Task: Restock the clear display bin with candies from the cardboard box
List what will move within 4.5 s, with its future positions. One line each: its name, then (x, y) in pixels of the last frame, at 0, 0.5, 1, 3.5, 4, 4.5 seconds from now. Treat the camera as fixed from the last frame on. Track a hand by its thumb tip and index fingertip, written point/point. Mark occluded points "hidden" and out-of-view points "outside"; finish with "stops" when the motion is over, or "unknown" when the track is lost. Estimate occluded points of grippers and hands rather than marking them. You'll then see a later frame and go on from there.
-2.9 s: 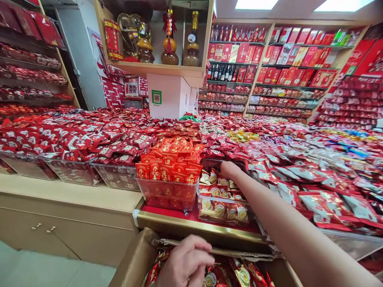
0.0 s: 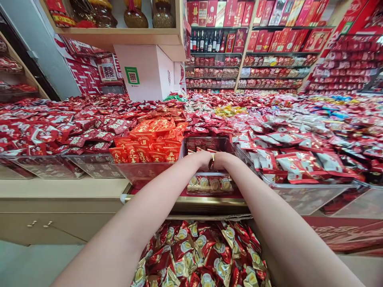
left hand: (207, 172)/(210, 170) (206, 168)/(208, 164) (204, 177)/(203, 171) (196, 261)/(193, 235) (196, 266)/(194, 238) (198, 262)/(195, 239)

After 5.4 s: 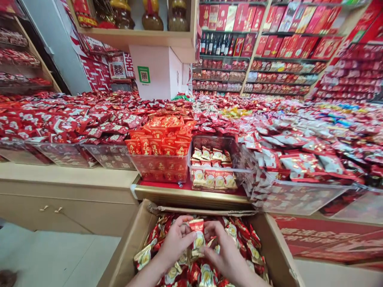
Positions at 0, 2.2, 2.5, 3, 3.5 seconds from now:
left hand: (199, 230)/(194, 219) (196, 258)/(199, 250) (195, 258)/(198, 249) (196, 260)/(198, 250) (205, 240)/(205, 234)
right hand: (202, 249)/(203, 232) (233, 177)/(231, 174) (223, 170)/(218, 168) (210, 169)/(206, 166) (202, 171)/(203, 169)

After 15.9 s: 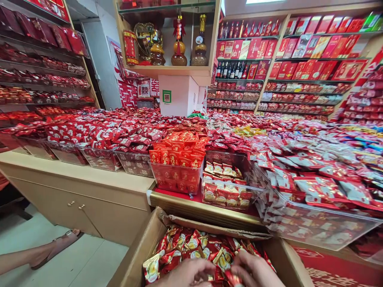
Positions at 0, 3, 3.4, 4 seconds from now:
left hand: outside/(218, 272) (211, 272)/(216, 269) (207, 272)/(211, 269) (186, 261)/(190, 253)

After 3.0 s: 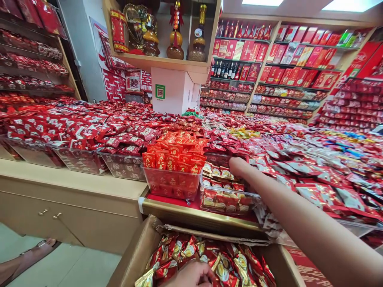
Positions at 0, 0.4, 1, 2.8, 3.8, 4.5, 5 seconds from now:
red and gold candy packet: hidden hidden hidden (209, 262) (207, 168) (207, 171) hidden
left hand: outside/(216, 285) outside/(210, 284) (183, 278)/(187, 268) (208, 261)/(202, 264) unknown
right hand: (233, 168)/(230, 168) (230, 176)/(228, 173) outside (213, 267)/(211, 260) (207, 178)/(208, 179) (206, 181)/(209, 180) (200, 280)/(192, 271)

